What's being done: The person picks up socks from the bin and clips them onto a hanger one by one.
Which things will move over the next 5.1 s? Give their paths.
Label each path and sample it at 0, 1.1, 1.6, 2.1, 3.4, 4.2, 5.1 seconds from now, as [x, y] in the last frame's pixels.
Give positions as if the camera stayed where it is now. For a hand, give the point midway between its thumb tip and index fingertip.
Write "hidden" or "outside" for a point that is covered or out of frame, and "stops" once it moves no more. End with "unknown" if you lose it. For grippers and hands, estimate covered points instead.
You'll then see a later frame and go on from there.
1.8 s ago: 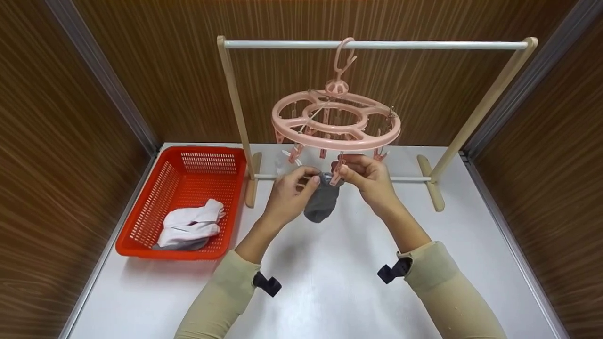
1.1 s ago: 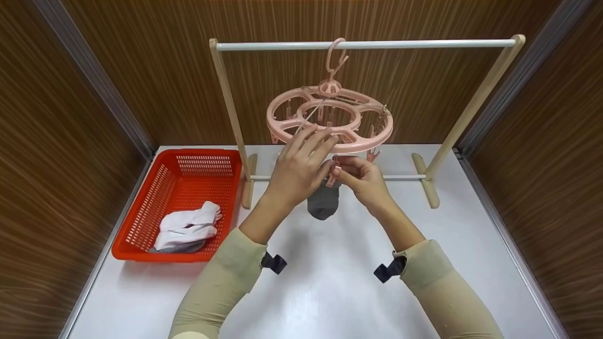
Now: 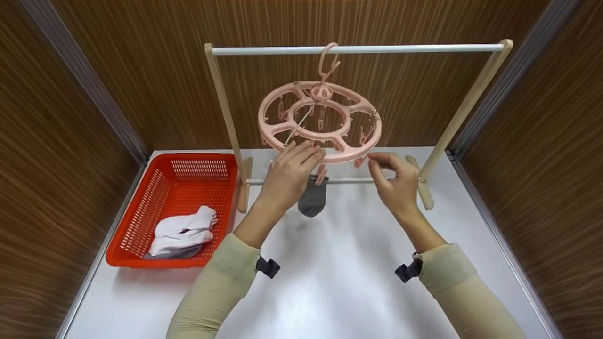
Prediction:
left hand: [323, 155] [317, 156] [331, 158] [332, 154] [326, 152] [324, 152] [271, 165]
right hand: [374, 157] [361, 150] [351, 151] [343, 151] [338, 165] [333, 174] [331, 175]

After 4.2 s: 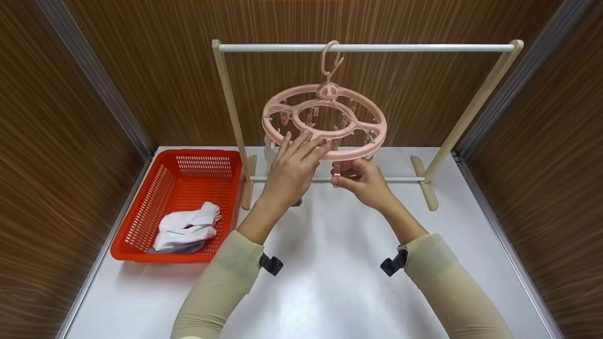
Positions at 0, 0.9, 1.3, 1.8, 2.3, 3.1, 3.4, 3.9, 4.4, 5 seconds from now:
white sock: [191, 218] [191, 218] [191, 218] [191, 218] [205, 211] [207, 212] [210, 212] [214, 194] [242, 183] [281, 191]
left hand: [329, 151] [276, 163] [238, 169] [216, 190] [217, 209] [215, 217] [212, 210] [215, 188] [241, 178] [282, 183]

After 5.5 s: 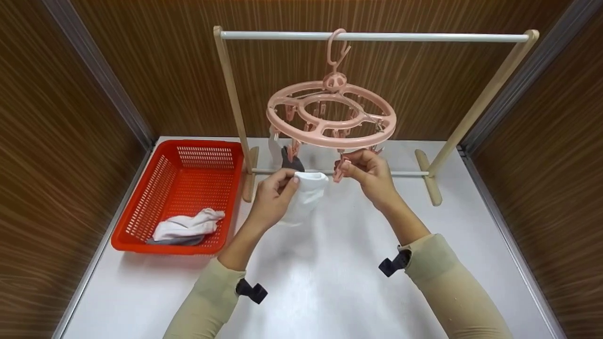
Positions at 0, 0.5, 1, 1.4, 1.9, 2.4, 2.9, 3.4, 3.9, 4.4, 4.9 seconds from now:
white sock: [305, 196] [310, 197] [312, 198] [316, 200] [318, 202] [320, 202] [323, 201] [323, 197] [327, 199] stops
left hand: [305, 177] [311, 178] [316, 178] [321, 181] [324, 180] [330, 182] [334, 181] [335, 178] [340, 178] [336, 176] [342, 175]

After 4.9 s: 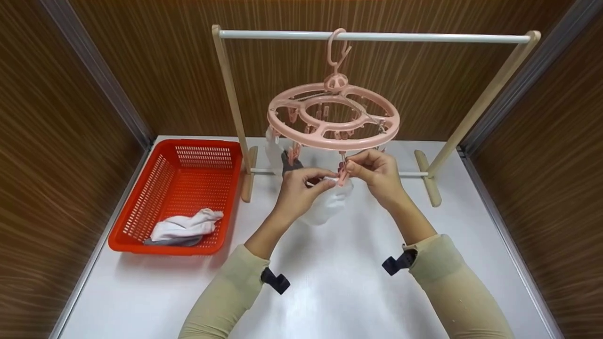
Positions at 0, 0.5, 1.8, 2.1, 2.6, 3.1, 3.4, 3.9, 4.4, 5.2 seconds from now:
left hand: [341, 176] [341, 174] [338, 145] [333, 142] [327, 146] [325, 146] [322, 146] [328, 145] [336, 145] [329, 143]
right hand: [352, 162] [348, 161] [343, 166] [344, 166] [387, 146] [385, 139] [382, 140] [372, 142] [359, 143] [356, 164]

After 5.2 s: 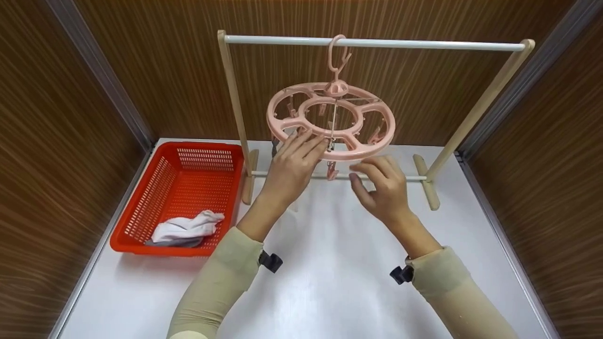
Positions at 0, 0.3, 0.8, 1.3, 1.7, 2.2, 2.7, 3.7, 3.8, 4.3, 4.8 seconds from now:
white sock: [188, 226] [188, 226] [188, 226] [188, 226] [188, 226] [188, 226] [188, 226] [188, 226] [188, 226] [210, 218] [213, 219]
left hand: [329, 146] [328, 147] [330, 148] [329, 148] [326, 151] [310, 158] [259, 166] [215, 200] [215, 203] [218, 218] [220, 224]
right hand: [355, 167] [342, 176] [336, 168] [337, 167] [337, 170] [340, 169] stops

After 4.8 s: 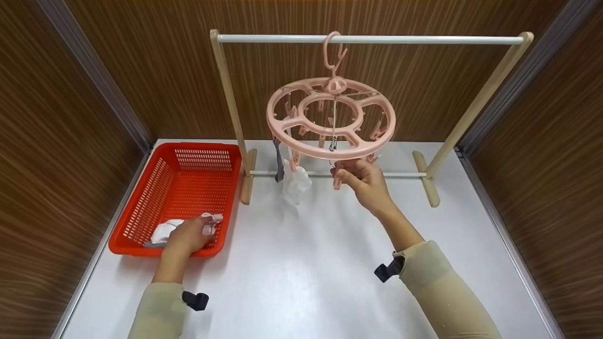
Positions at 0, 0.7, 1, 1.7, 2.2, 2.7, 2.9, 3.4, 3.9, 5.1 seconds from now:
white sock: [207, 225] [211, 227] [211, 226] [206, 223] [207, 214] [211, 200] [222, 201] [257, 210] [287, 207] [313, 199]
left hand: [219, 225] [218, 227] [213, 222] [205, 210] [207, 205] [220, 189] [233, 189] [264, 185] [294, 185] [324, 187]

